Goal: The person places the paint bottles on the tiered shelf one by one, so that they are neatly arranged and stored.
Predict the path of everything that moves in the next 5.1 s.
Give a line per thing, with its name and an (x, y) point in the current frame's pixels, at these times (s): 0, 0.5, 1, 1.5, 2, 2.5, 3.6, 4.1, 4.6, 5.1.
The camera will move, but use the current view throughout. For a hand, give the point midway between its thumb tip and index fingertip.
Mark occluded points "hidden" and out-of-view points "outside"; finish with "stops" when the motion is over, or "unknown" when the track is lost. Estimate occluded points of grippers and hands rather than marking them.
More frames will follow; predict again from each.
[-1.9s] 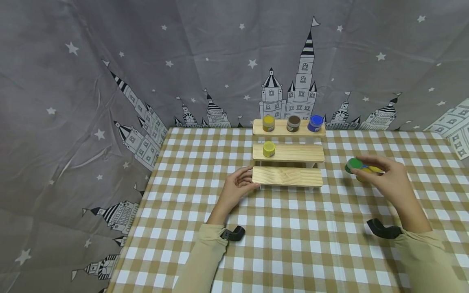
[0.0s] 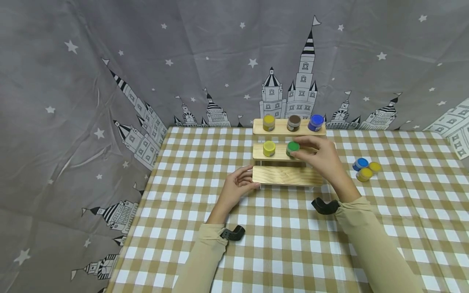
right hand: (283, 146) (284, 147) (293, 147) (310, 148) (332, 157) (352, 169) (353, 174) (352, 174) (351, 174) (350, 169)

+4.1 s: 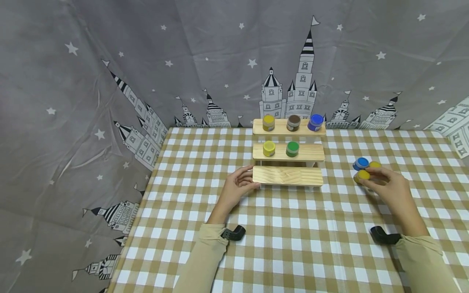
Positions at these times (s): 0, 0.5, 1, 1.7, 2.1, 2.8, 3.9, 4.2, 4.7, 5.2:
yellow paint jar: (362, 177) (361, 176) (358, 171) (346, 159) (336, 154) (317, 149) stops
right hand: (352, 174) (351, 174) (350, 169) (337, 156) (328, 151) (307, 146) (318, 146) (328, 149) (350, 156) (363, 159)

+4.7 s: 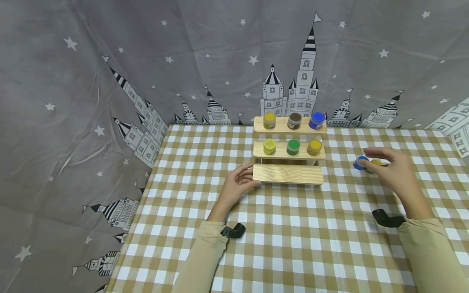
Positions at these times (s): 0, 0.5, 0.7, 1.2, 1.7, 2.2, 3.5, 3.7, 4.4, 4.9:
yellow paint jar: (376, 164) (376, 164) (375, 166) (375, 166) (375, 168) (375, 170) (325, 174) (313, 174) (279, 170) (268, 171)
right hand: (351, 155) (364, 158) (364, 158) (361, 162) (365, 163) (364, 165) (314, 172) (301, 172) (269, 169) (257, 170)

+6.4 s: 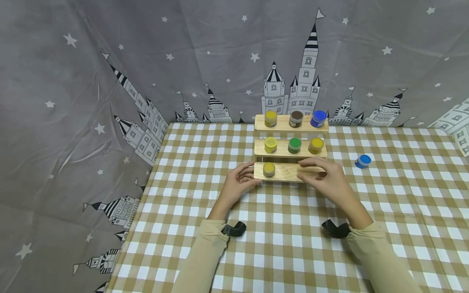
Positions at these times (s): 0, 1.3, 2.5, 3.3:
light blue paint jar: (363, 161) (363, 161) (345, 169) (320, 173)
right hand: (290, 169) (353, 156) (333, 165) (308, 170)

